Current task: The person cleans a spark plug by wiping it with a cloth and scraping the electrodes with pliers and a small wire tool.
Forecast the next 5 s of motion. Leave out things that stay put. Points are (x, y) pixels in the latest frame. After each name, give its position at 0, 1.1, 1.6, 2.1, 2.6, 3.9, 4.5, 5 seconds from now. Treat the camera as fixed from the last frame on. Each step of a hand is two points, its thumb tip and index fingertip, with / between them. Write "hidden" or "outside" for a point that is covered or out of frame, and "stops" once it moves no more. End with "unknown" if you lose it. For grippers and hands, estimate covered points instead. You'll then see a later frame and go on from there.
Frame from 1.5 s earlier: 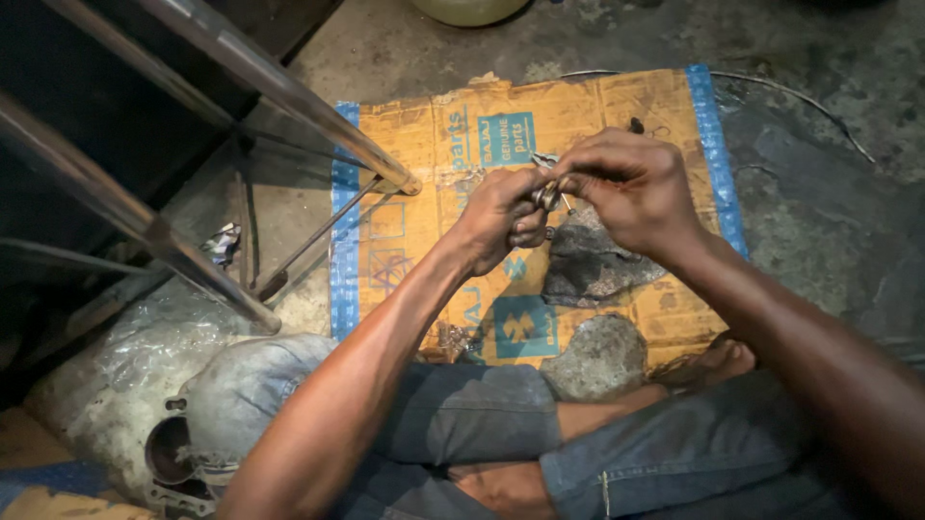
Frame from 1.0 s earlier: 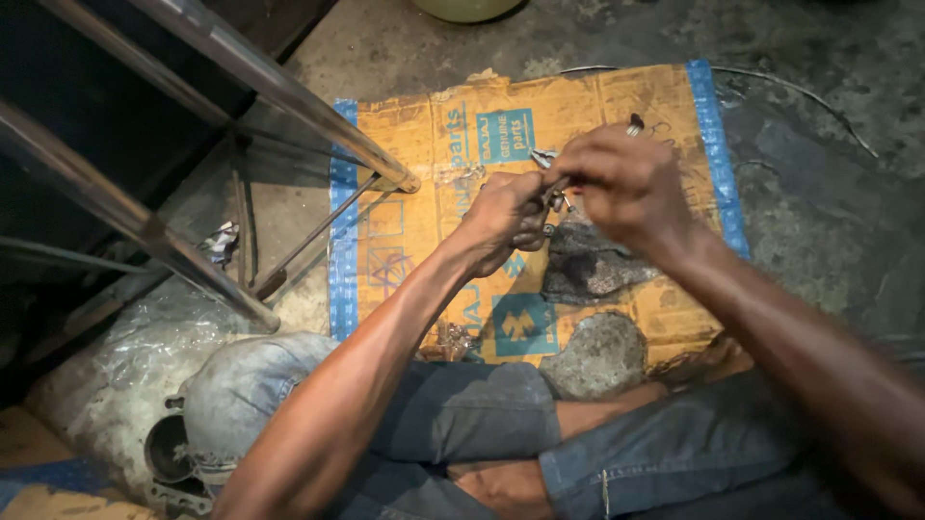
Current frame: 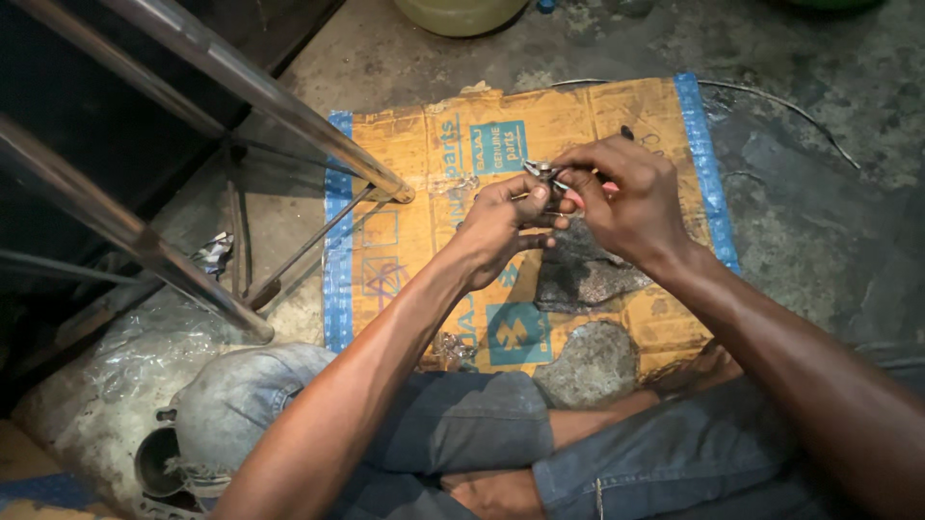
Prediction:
metal spark plug: (551, 181) (544, 190) (537, 176) (535, 182) stops
small dark piece of sandpaper: (561, 173) (549, 183) (585, 155) (558, 190) (551, 196) (555, 186) (558, 177) (563, 179)
right hand: (571, 168)/(562, 158) (585, 178)/(551, 172) (589, 138)/(578, 138) (555, 162)/(555, 172) (550, 172)/(550, 177) (555, 166)/(555, 178) (560, 159)/(562, 167) (568, 169)/(563, 168)

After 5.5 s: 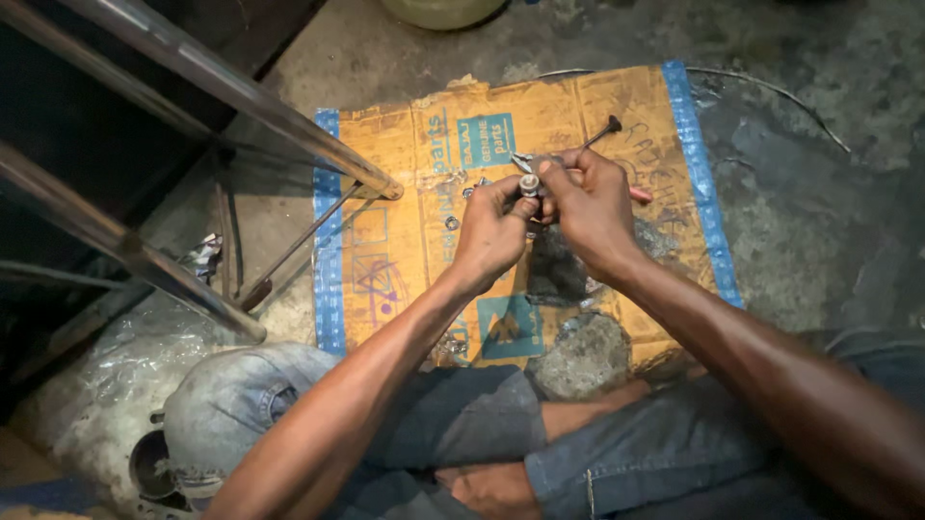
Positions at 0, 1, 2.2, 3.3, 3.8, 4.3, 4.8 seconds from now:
small dark piece of sandpaper: (545, 175) (546, 175) (549, 191) (526, 180) (534, 180) (531, 181) (515, 202)
right hand: (546, 166)/(545, 174) (547, 168)/(544, 175) (547, 173)/(553, 186) (551, 180)/(534, 169) (562, 182)/(539, 170) (563, 171)/(533, 173) (553, 195)/(531, 184)

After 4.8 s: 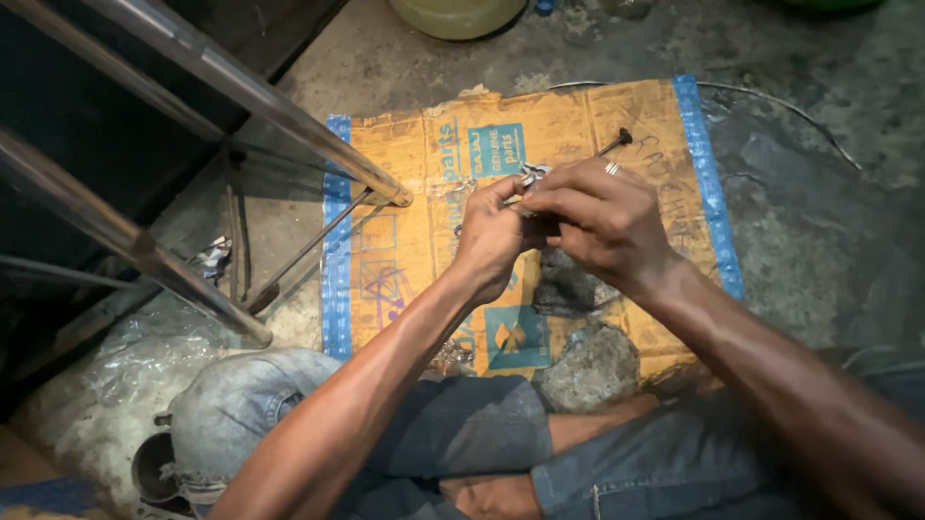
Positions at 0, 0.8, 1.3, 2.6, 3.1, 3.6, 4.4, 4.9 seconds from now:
metal spark plug: (526, 198) (535, 188) (542, 189) (535, 190) (541, 199) (548, 196) (550, 203) (551, 189)
small dark piece of sandpaper: (525, 208) (580, 152) (561, 174) (530, 206) (580, 175) (559, 180) (557, 186) (578, 164)
left hand: (543, 206)/(550, 196) (531, 179)/(551, 181) (537, 181)/(547, 176) (548, 195)/(543, 180) (534, 196)/(531, 176) (543, 197)/(527, 190) (551, 200)/(533, 190) (540, 186)/(532, 175)
right hand: (563, 202)/(542, 190) (581, 150)/(578, 131) (563, 175)/(556, 159) (583, 184)/(547, 186) (584, 167)/(571, 159) (591, 177)/(561, 167) (587, 177)/(561, 168) (589, 162)/(578, 151)

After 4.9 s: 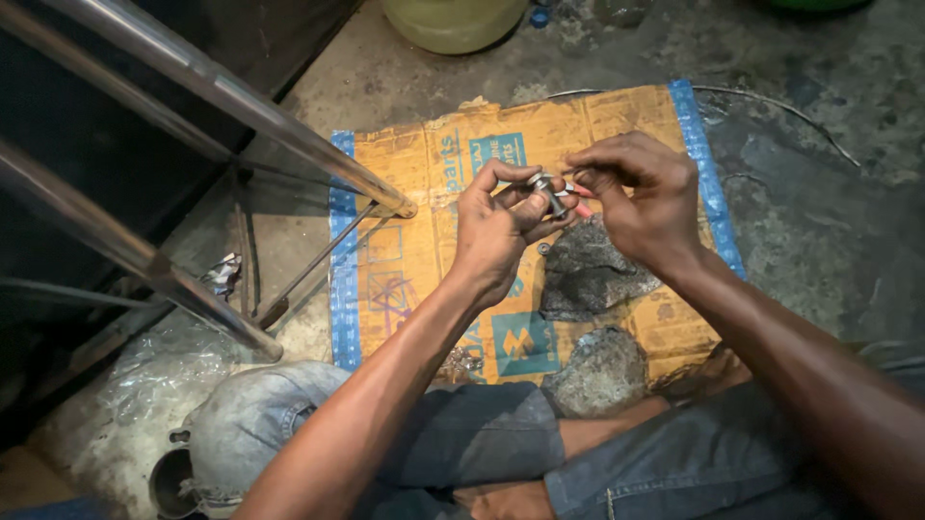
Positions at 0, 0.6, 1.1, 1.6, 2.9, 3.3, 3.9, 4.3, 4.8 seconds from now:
small dark piece of sandpaper: (575, 170) (547, 196) (559, 182) (570, 170) (536, 198) (546, 189) (558, 202) (551, 211) (554, 215)
left hand: (539, 194)/(531, 183) (544, 208)/(530, 196) (545, 205)/(533, 188) (524, 184)/(534, 173) (532, 209)/(519, 211) (530, 208)/(514, 210) (538, 211)/(522, 210) (540, 211)/(532, 213) (524, 219)/(525, 221)
right hand: (586, 169)/(575, 159) (590, 183)/(555, 182) (585, 188)/(554, 187) (574, 170)/(572, 152) (579, 185)/(542, 190) (577, 174)/(549, 179) (558, 168)/(557, 175) (554, 183)/(563, 198) (552, 190)/(557, 197)

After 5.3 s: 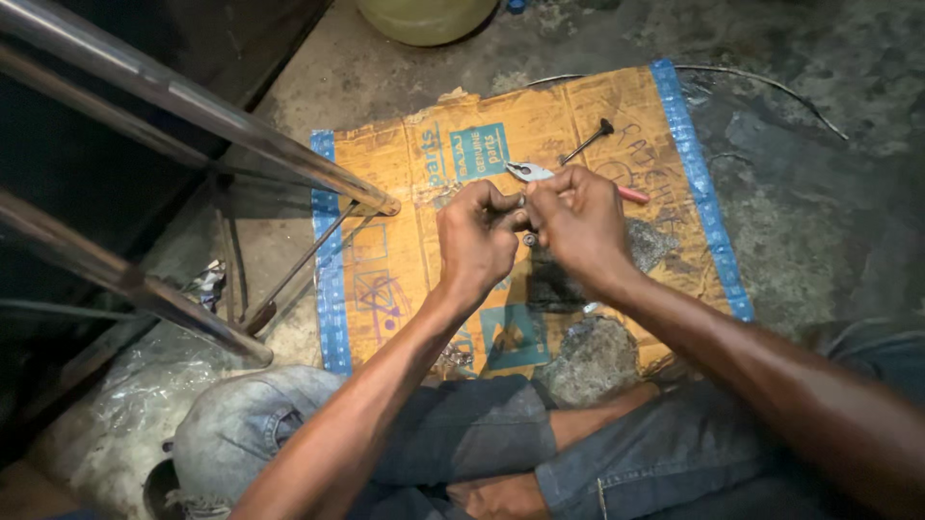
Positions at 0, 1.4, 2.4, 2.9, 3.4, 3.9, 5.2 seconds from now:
small dark piece of sandpaper: (530, 211) (529, 216) (530, 191) (527, 194) (529, 189) (537, 173) (514, 197)
left hand: (516, 211)/(503, 215) (518, 216)/(515, 215) (528, 211)/(519, 189) (518, 215)/(514, 198) (512, 212)/(507, 198) (497, 202)/(498, 180) (516, 208)/(500, 198)
right hand: (531, 185)/(538, 192) (529, 190)/(538, 200) (535, 190)/(528, 185) (548, 188)/(521, 183) (544, 186)/(519, 177) (542, 173)/(535, 161) (548, 185)/(517, 190)

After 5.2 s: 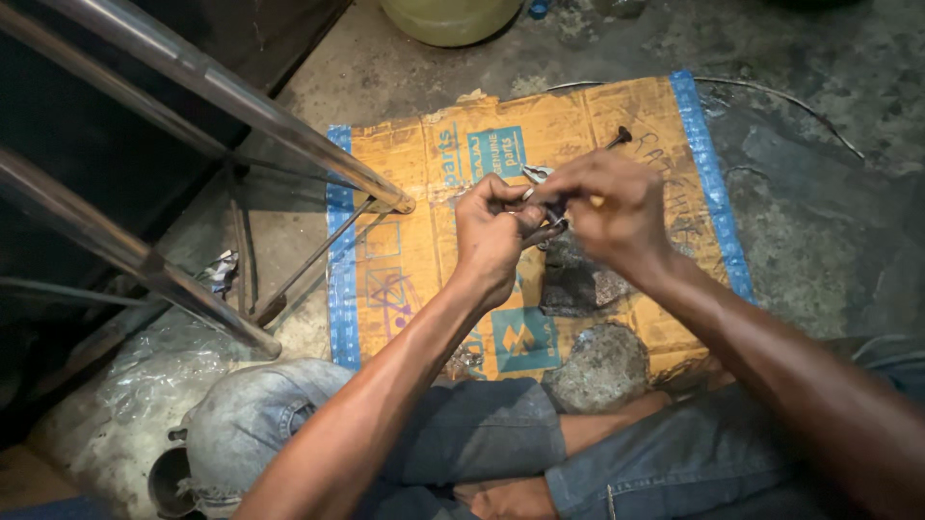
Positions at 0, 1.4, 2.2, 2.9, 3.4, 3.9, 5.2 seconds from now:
metal spark plug: (543, 207) (539, 209) (543, 209) (535, 199) (525, 201) (539, 210) (536, 203)
small dark piece of sandpaper: (539, 196) (560, 179) (534, 198) (556, 176) (523, 213) (542, 188) (579, 175)
left hand: (537, 209)/(522, 198) (526, 205)/(523, 193) (527, 212)/(511, 200) (527, 199)/(523, 183) (526, 215)/(509, 200) stops
right hand: (574, 187)/(543, 190) (568, 177)/(557, 163) (565, 188)/(536, 186) (561, 177)/(551, 161) (566, 199)/(531, 201) (575, 189)/(539, 183) (577, 151)/(575, 164)

